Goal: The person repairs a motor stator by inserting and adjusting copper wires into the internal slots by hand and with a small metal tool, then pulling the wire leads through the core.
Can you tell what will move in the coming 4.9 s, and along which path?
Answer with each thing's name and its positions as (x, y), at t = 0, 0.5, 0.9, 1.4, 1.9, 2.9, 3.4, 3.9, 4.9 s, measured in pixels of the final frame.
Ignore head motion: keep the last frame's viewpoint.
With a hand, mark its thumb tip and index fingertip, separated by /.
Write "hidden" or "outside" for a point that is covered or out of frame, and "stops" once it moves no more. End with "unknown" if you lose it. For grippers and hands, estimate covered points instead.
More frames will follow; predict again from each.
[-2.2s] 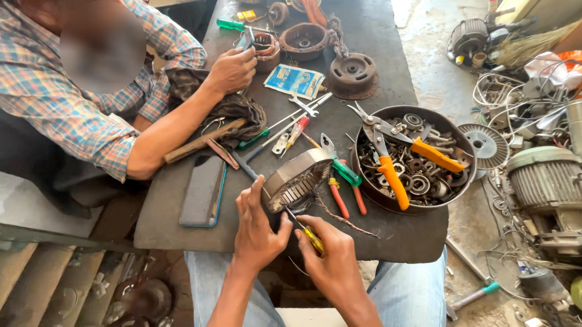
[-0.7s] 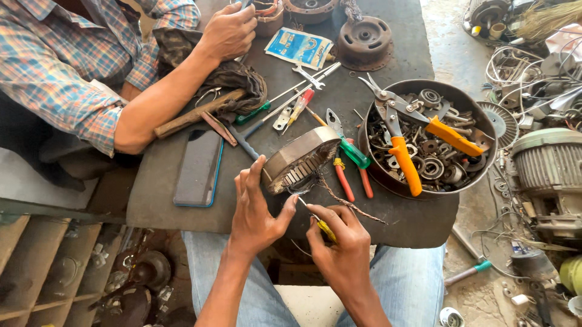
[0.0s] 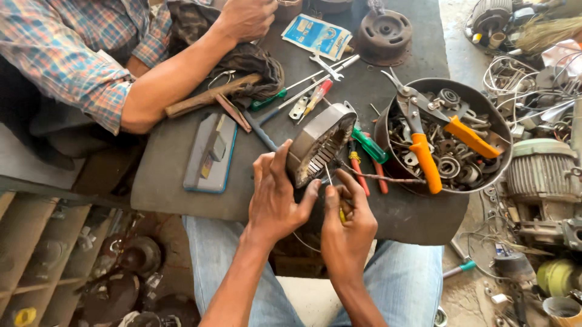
metal motor stator with wire leads: (322, 144) (327, 153) (320, 147) (310, 149) (302, 157) (314, 153) (333, 161) (341, 163) (337, 147)
small yellow-handled screwdriver: (337, 202) (342, 201) (337, 207) (336, 203) (338, 199) (338, 205) (336, 205) (338, 205) (346, 189)
left hand: (315, 185)/(284, 142) (308, 189)/(298, 152) (307, 184)/(286, 146) (302, 189)/(276, 151) (299, 192)/(285, 157) (302, 190)/(278, 153) (311, 189)/(307, 160) (316, 188)/(315, 155) (321, 181)/(306, 151)
right hand: (329, 192)/(338, 176) (331, 193)/(338, 175) (324, 202)/(327, 187) (324, 195)/(323, 183) (325, 195)/(321, 185) (326, 198)/(323, 186) (328, 198)/(325, 188) (330, 201)/(333, 186) (336, 181)/(339, 166)

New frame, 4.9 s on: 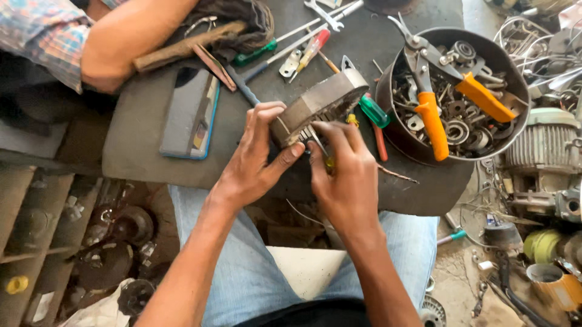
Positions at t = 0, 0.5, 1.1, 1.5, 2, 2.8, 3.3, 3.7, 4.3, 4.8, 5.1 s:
small yellow-handled screwdriver: (326, 158) (328, 160) (332, 162) (347, 153) (418, 158) (340, 148) (370, 149) (376, 150) (398, 189) (374, 221) (367, 225)
left hand: (299, 149)/(282, 112) (294, 140)/(279, 111) (295, 141)/(282, 110) (294, 138)/(281, 108) (292, 133)/(279, 107) (295, 135)/(280, 106) (294, 136)/(281, 105) (293, 134)/(282, 105) (293, 132)/(280, 103) (307, 169)/(294, 161) (329, 178)/(354, 153)
right hand: (316, 148)/(320, 131) (311, 155)/(315, 150) (310, 158)/(322, 141) (332, 137)/(335, 136) (394, 138)/(400, 136) (339, 151)/(333, 137) (369, 159)/(356, 143) (373, 158)/(360, 144) (389, 192)/(371, 165) (354, 205)/(357, 195) (347, 207)/(350, 198)

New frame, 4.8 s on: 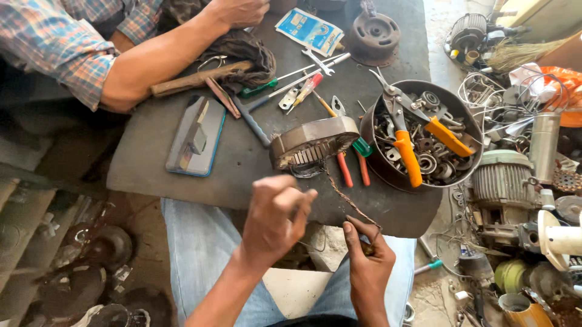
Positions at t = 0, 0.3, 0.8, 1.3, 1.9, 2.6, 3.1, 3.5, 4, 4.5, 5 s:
small yellow-handled screwdriver: (365, 243) (359, 245) (392, 201) (403, 216) (375, 243) (394, 231) (388, 203) (374, 229) (396, 200) (394, 219) (400, 235)
left hand: (308, 190)/(299, 181) (326, 199)/(349, 178) (332, 189)/(342, 180) (328, 193)/(347, 180) (332, 192)/(353, 172) (329, 194)/(351, 184) (344, 195)/(347, 169) (339, 188)/(353, 178) (347, 209)/(354, 193) (343, 198)/(365, 185) (360, 207)/(362, 200)
right hand: (347, 227)/(349, 218) (341, 228)/(343, 219) (383, 195)/(383, 188) (382, 202)/(381, 191) (355, 224)/(359, 217) (360, 212)/(371, 191) (368, 187)/(368, 182) (354, 207)/(357, 203) (370, 197)/(370, 189) (371, 206)/(367, 202) (372, 224)/(386, 194)

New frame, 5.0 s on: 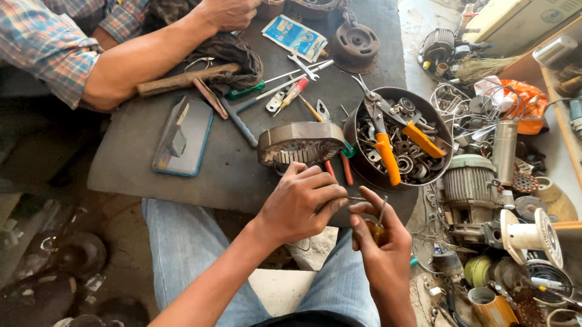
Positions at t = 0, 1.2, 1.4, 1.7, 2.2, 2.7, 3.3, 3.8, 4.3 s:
small yellow-handled screwdriver: (377, 228) (360, 221) (361, 218) (371, 249) (297, 173) (302, 180) (295, 186) (297, 181) (293, 182)
left hand: (341, 203)/(342, 196) (323, 215)/(338, 207) (328, 208)/(342, 196) (275, 167)/(267, 118) (276, 165)/(262, 119) (279, 167)/(266, 121) (273, 167)/(273, 123) stops
right hand: (352, 219)/(364, 191) (344, 217)/(344, 216) (345, 210)/(349, 214) (349, 217)/(356, 205) (288, 162)/(298, 148) (295, 164)/(306, 147) (287, 184)/(288, 159) (293, 175)/(293, 163) (294, 175)/(285, 166)

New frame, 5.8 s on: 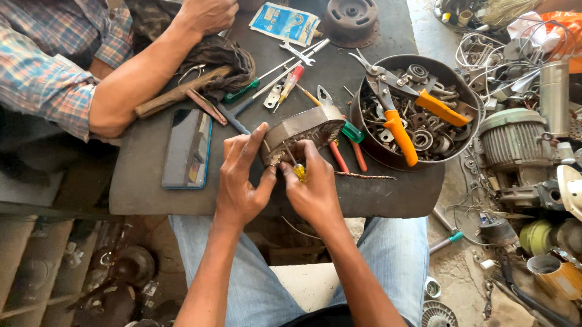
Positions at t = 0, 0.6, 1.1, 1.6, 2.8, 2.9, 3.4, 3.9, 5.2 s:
small yellow-handled screwdriver: (298, 169) (302, 188) (316, 178) (365, 189) (295, 176) (293, 176) (295, 173) (307, 181) (383, 210)
right hand: (283, 165)/(290, 151) (294, 176)/(297, 163) (297, 165)/(292, 168) (346, 175)/(340, 178) (286, 165)/(293, 156) (286, 163)/(290, 152) (288, 160)/(295, 156) (301, 168)/(309, 165) (373, 191)/(364, 198)

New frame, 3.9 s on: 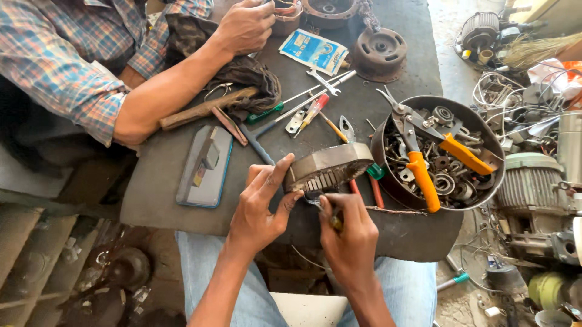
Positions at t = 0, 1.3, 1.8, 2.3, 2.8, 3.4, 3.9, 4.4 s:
small yellow-handled screwdriver: (331, 216) (404, 253) (414, 299) (400, 228) (417, 226) (392, 224) (397, 224) (390, 264)
left hand: (300, 193)/(290, 153) (304, 194)/(297, 153) (306, 194)/(298, 154) (342, 244)/(339, 216) (351, 221)/(364, 210) (355, 232)/(365, 220) (348, 226)/(365, 213) (355, 224)/(364, 213)
right hand: (326, 202)/(335, 201) (395, 232)/(384, 238) (399, 269)/(386, 259) (406, 234)/(375, 212) (391, 226)/(387, 219) (374, 222)/(370, 230) (377, 224)/(375, 231) (367, 244)/(368, 238)

